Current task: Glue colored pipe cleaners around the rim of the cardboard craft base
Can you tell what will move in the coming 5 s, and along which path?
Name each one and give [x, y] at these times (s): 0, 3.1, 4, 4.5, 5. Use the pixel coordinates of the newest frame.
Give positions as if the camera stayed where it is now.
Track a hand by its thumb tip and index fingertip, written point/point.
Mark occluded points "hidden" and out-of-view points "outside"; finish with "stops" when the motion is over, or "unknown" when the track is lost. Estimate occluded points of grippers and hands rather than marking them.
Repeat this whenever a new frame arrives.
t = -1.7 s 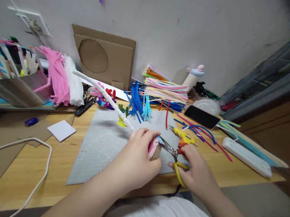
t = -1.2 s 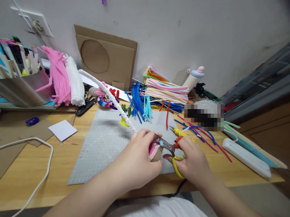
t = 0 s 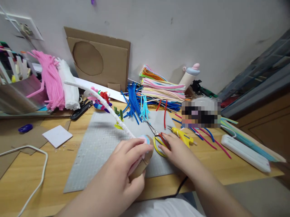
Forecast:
round cardboard craft base with colored rings and white stem: [141, 158] [140, 153] [140, 153] [146, 154] [146, 154]
yellow hot glue gun: [183, 136] [183, 136] [214, 157] [196, 168] [194, 162]
left hand: [135, 172]/[154, 148] [137, 164]/[146, 155] [142, 164]/[143, 144] [148, 161]/[157, 138] [146, 163]/[157, 140]
right hand: [160, 144]/[158, 136] [204, 128]/[208, 125] [218, 157]/[201, 159] [182, 173]/[179, 163] [181, 166]/[177, 158]

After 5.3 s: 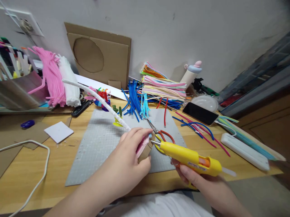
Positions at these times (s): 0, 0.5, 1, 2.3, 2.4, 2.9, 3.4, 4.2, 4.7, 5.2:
yellow hot glue gun: [191, 159] [183, 154] [176, 151] [183, 148] [183, 148] [184, 148] [184, 148] [204, 148] [202, 144] [199, 144]
left hand: [144, 156]/[154, 132] [143, 156]/[154, 134] [143, 157]/[153, 133] [143, 156]/[152, 132] [143, 156]/[153, 133] [142, 156]/[152, 133] [141, 157]/[152, 134] [140, 157]/[147, 134] [139, 155]/[146, 136] [139, 156]/[146, 139]
right hand: [178, 163]/[174, 159] [174, 158]/[166, 158] [173, 156]/[163, 157] [178, 150]/[171, 158] [177, 151]/[171, 161] [179, 152]/[174, 164] [178, 151]/[173, 160] [198, 150]/[186, 150] [205, 141]/[195, 151] [199, 143]/[190, 151]

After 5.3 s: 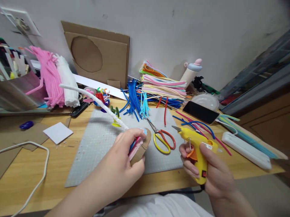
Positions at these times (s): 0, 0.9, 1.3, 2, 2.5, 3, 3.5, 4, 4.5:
yellow hot glue gun: [198, 143] [190, 149] [197, 140] [195, 139] stops
left hand: [138, 156]/[146, 140] [136, 157]/[140, 140] [133, 158]/[138, 141] [134, 158]/[139, 142] [134, 159]/[140, 141] [135, 161]/[141, 143] [134, 159]/[140, 142] [134, 158]/[139, 141] [133, 156]/[137, 139]
right hand: [199, 143]/[189, 151] [185, 150]/[177, 155] [197, 143]/[197, 148] [152, 143]/[146, 133] [169, 140]/[166, 145] [154, 145]/[150, 148] [158, 140]/[153, 143] [148, 144]/[148, 138] [161, 127]/[161, 132]

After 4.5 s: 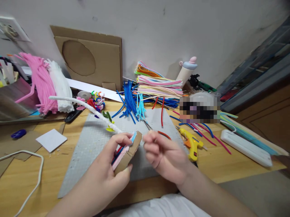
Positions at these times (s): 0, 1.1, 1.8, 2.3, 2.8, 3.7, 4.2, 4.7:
round cardboard craft base with colored rings and white stem: [126, 154] [128, 159] [129, 156] [129, 156] [129, 156] [130, 156] [129, 156] [128, 162]
left hand: [126, 163]/[130, 145] [131, 165]/[137, 146] [127, 168]/[133, 148] [127, 169]/[134, 149] [127, 168]/[134, 148] [127, 169]/[134, 149] [127, 168]/[133, 149] [129, 170]/[137, 150]
right hand: [153, 132]/[154, 137] [147, 160]/[135, 145] [165, 147]/[158, 151] [155, 142]/[153, 131] [156, 141]/[161, 140] [155, 147]/[153, 147] [154, 145]/[146, 137] [143, 162]/[137, 148]

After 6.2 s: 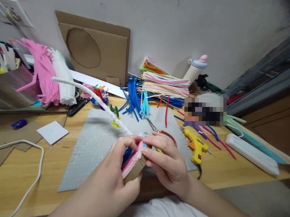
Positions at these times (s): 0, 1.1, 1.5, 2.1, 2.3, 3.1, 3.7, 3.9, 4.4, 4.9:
round cardboard craft base with colored rings and white stem: [134, 160] [134, 158] [134, 158] [134, 157] [134, 157] [135, 159] [133, 167] [135, 171] [119, 145] [125, 144]
left hand: [134, 170]/[140, 148] [133, 172]/[139, 148] [134, 170]/[137, 150] [132, 170]/[137, 150] [132, 171]/[136, 150] [131, 174]/[141, 149] [120, 191]/[142, 158] [119, 198]/[145, 169] [122, 159]/[136, 144] [137, 163]/[140, 146]
right hand: [151, 162]/[140, 154] [150, 167]/[141, 153] [161, 164]/[144, 151] [159, 163]/[165, 168] [164, 157]/[169, 162] outside [182, 137]/[173, 152] [158, 150]/[144, 146] [138, 136]/[133, 134] [155, 158]/[149, 142]

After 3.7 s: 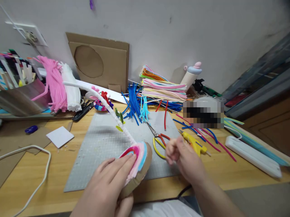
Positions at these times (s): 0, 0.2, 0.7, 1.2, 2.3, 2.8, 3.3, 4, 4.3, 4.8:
round cardboard craft base with colored rings and white stem: [132, 166] [134, 170] [120, 147] [126, 147] stops
short red pipe cleaner: [159, 106] [159, 106] [159, 106] [159, 106] [159, 106] [159, 106] [159, 106] [152, 87] [152, 75] [153, 88]
left hand: [120, 189]/[139, 157] [120, 195]/[142, 168] [123, 161]/[136, 147] [138, 165]/[140, 148] [115, 133]/[117, 136] stops
right hand: [176, 138]/[169, 153] [155, 150]/[143, 147] [137, 138]/[133, 137] [153, 159]/[148, 144] [157, 136]/[157, 149] [145, 150]/[144, 151] [186, 101]/[180, 101] [157, 93]/[157, 92] [158, 91]/[158, 89] [157, 98]/[157, 95]

